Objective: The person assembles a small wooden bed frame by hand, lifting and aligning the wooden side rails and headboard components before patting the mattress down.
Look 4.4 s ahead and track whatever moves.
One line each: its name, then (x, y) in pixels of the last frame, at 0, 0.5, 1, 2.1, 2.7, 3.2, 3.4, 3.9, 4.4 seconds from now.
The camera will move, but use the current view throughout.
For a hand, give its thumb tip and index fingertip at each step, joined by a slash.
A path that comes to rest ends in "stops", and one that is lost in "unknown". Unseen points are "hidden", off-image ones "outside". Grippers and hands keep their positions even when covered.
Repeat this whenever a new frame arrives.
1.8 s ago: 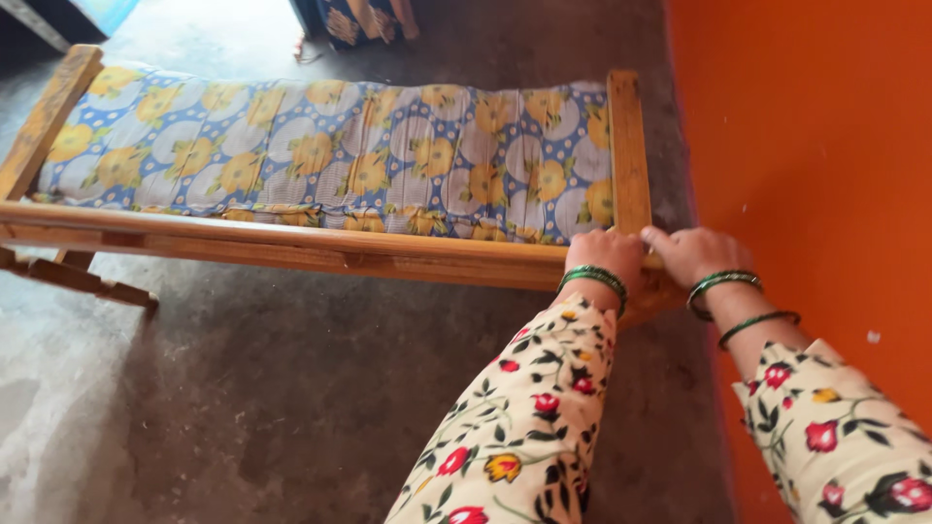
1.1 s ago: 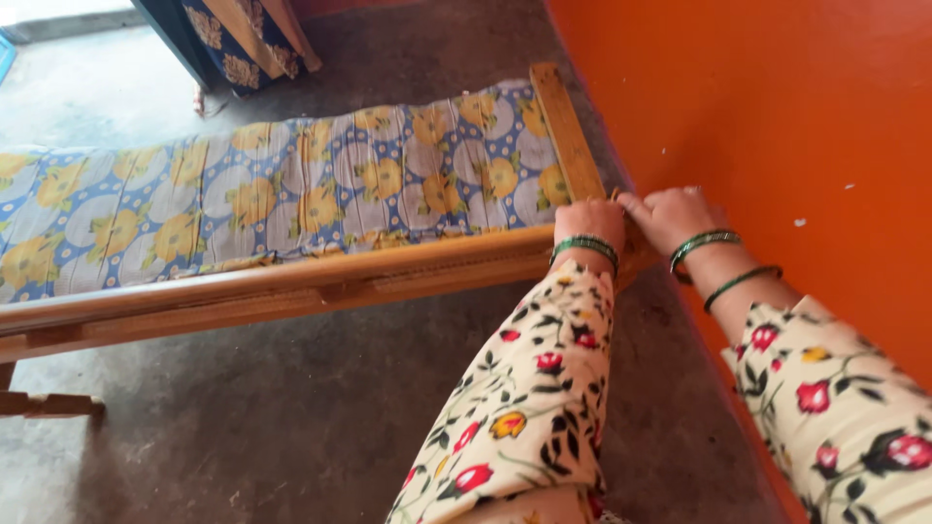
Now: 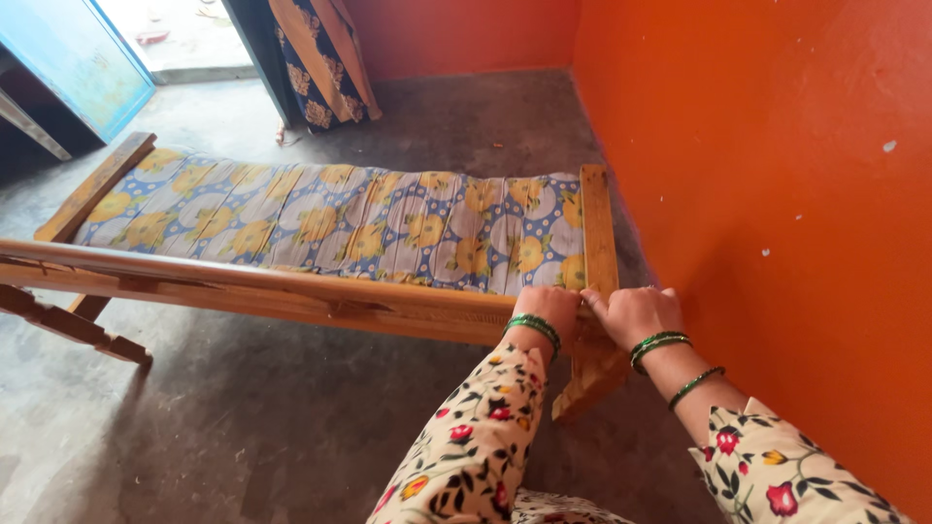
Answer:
wooden bench frame with blue and yellow floral cushion: (328, 247) (345, 262) (360, 252) (349, 268) (333, 276) (324, 299) (312, 301) (291, 347) (300, 337)
left hand: (578, 319)/(570, 309) (573, 316)/(549, 315) (584, 329)/(553, 329) (609, 366)/(591, 354) (605, 377)/(603, 375) (615, 478)/(587, 444) (633, 467)/(593, 443) (616, 473)/(579, 414) (632, 503)/(601, 432)
right hand: (587, 292)/(621, 319) (587, 317)/(606, 321) (591, 331)/(615, 342) (646, 332)/(683, 346) (694, 371)/(710, 381) (699, 440)/(720, 458) (657, 421)/(674, 431) (629, 434)/(651, 395) (658, 447)/(666, 409)

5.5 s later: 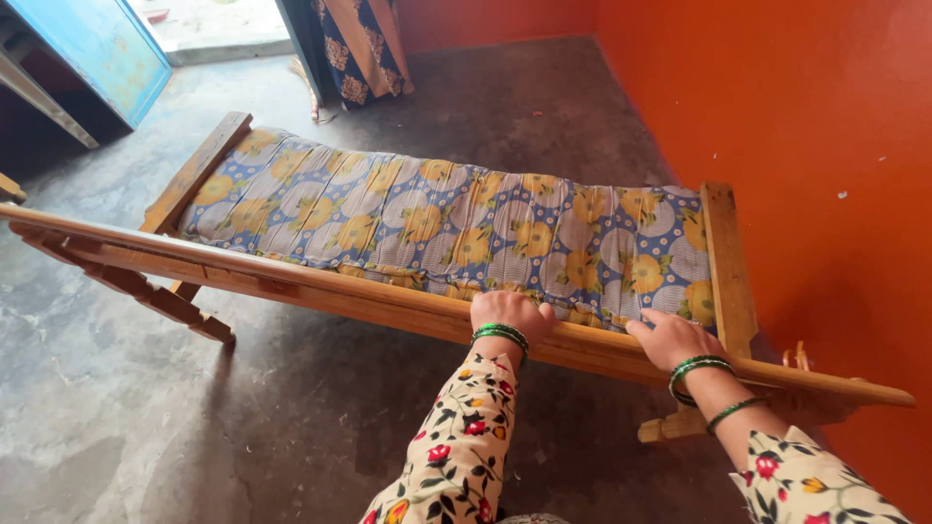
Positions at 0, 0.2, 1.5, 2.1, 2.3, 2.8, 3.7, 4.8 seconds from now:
wooden bench frame with blue and yellow floral cushion: (422, 255) (417, 252) (446, 242) (429, 258) (410, 258) (402, 250) (399, 276) (396, 295)
left hand: (546, 302)/(518, 325) (543, 302)/(516, 323) (760, 324)/(733, 285) (752, 376)/(733, 342) (730, 370)/(726, 358) (728, 382)/(730, 378) (694, 459)/(707, 449) (467, 351)/(448, 349)
right hand: (631, 321)/(643, 314) (632, 325)/(634, 329) (757, 325)/(768, 339) (750, 352)/(777, 366) (754, 369)/(784, 379) (793, 374)/(819, 389) (770, 453)/(787, 472) (792, 453)/(822, 476)

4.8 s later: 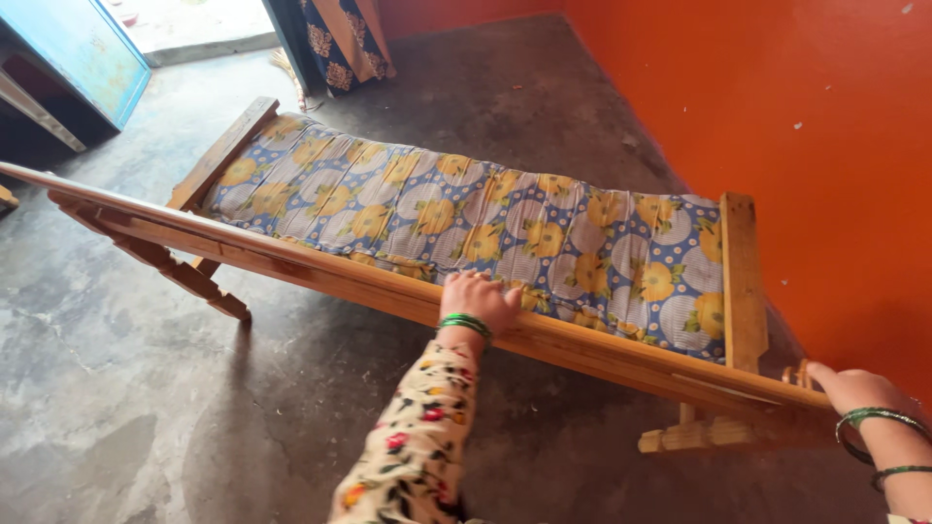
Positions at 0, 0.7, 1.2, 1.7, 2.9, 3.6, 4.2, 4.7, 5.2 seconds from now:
wooden bench frame with blue and yellow floral cushion: (437, 250) (400, 252) (397, 251) (402, 239) (386, 222) (349, 211) (352, 219) (348, 214) (306, 193)
left hand: (521, 288)/(498, 291) (502, 318)/(498, 326) (501, 325)/(500, 334) (443, 277)/(425, 258) (309, 217)/(299, 225) (297, 229)/(287, 233) (296, 225)/(290, 229) (294, 230)/(288, 239) (205, 191)/(206, 201)
right hand: (800, 357)/(824, 376) (522, 308)/(533, 289) (525, 313)/(538, 319) (519, 311)/(534, 318) (496, 275)/(518, 286) (311, 241)/(339, 267) (315, 243)/(347, 268) (347, 259)/(377, 269) (351, 235)/(380, 252)

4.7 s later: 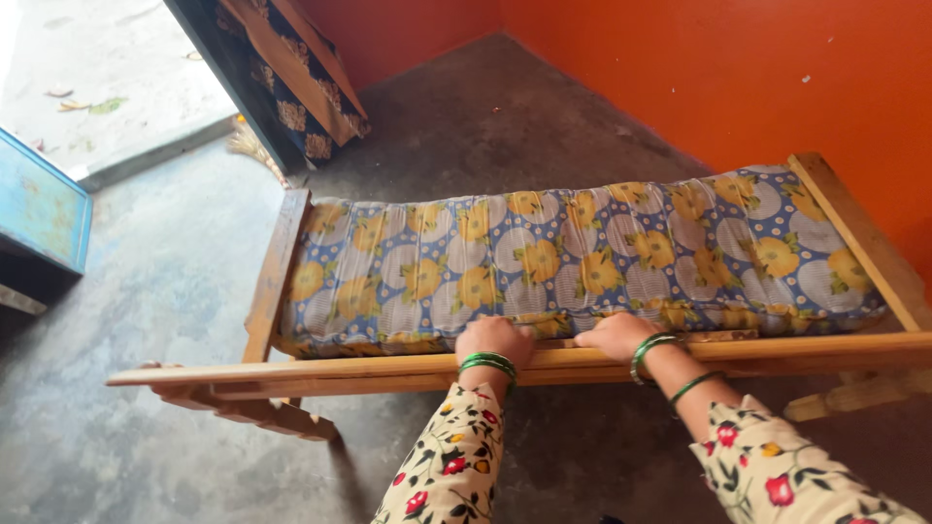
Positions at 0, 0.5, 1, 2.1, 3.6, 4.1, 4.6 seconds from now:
wooden bench frame with blue and yellow floral cushion: (561, 291) (496, 280) (481, 279) (470, 283) (324, 294) stops
left hand: (519, 327)/(499, 338) (383, 310)/(377, 319) (380, 309)/(378, 320) (304, 317)/(294, 326) (147, 337)/(156, 350) (145, 340)/(151, 358) (132, 349)/(147, 355)
right hand: (578, 341)/(595, 340) (562, 312)/(586, 320) (410, 324)/(433, 335) (424, 330)/(441, 338) (229, 332)/(259, 349) (182, 355)/(239, 360) (136, 382)/(169, 374)

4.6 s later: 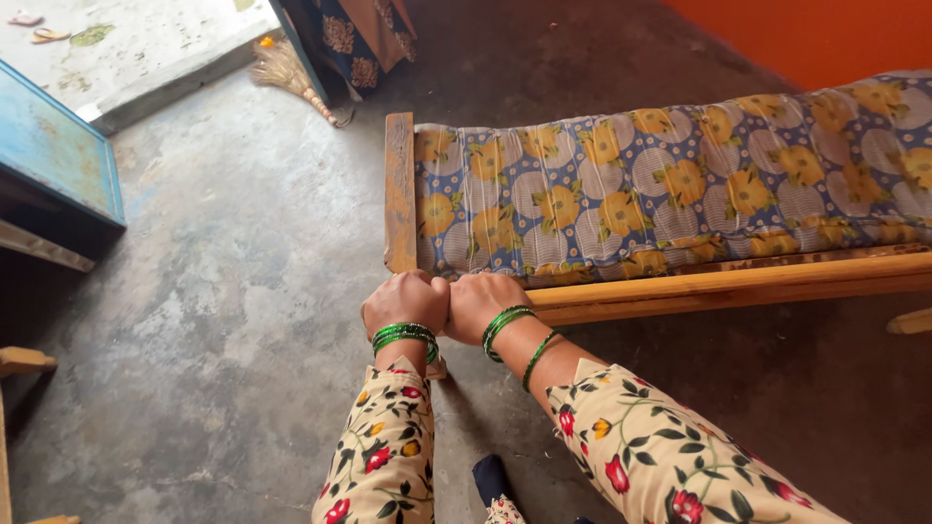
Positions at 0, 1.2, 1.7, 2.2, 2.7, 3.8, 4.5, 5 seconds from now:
wooden bench frame with blue and yellow floral cushion: (684, 218) (593, 196) (578, 144) (580, 125) (602, 133) (617, 146) (651, 150) (670, 143)
left hand: (431, 283)/(427, 291) (413, 266)/(393, 219) (372, 163)/(362, 131) (381, 119)/(373, 89) (382, 120)/(373, 92) (366, 164)/(358, 141) (542, 170)/(518, 185) (681, 173)/(649, 192)
right hand: (441, 317)/(461, 310) (401, 264)/(398, 228) (373, 179)/(368, 140) (378, 147)/(378, 113) (375, 139)/(380, 111) (572, 175)/(599, 174) (580, 192)/(598, 185) (704, 189)/(719, 195)

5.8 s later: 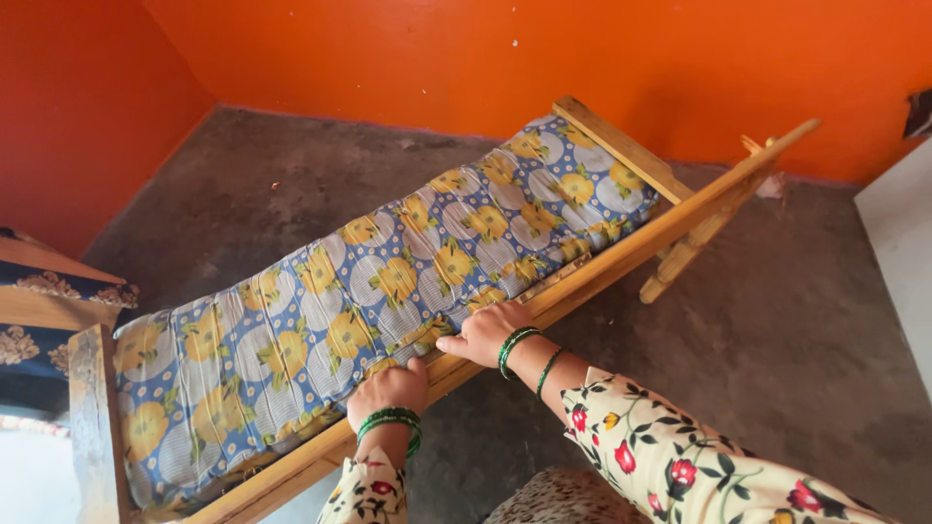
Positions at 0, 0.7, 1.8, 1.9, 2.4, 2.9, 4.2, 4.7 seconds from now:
wooden bench frame with blue and yellow floral cushion: (393, 306) (408, 284) (525, 251) (527, 248) (527, 222) (558, 207) (626, 198) (623, 214)
left hand: (411, 359)/(399, 385) (533, 245)/(501, 259) (615, 247)/(598, 279) (612, 249)/(597, 280) (620, 222)/(591, 249) (716, 158)/(699, 173) (734, 174)/(694, 179) (753, 204)/(714, 211)
right hand: (441, 344)/(475, 344) (564, 239)/(583, 245) (666, 221)/(678, 230) (666, 221)/(677, 227) (727, 148)/(730, 158) (722, 146)/(726, 152) (725, 143)/(734, 150) (740, 169)/(752, 179)

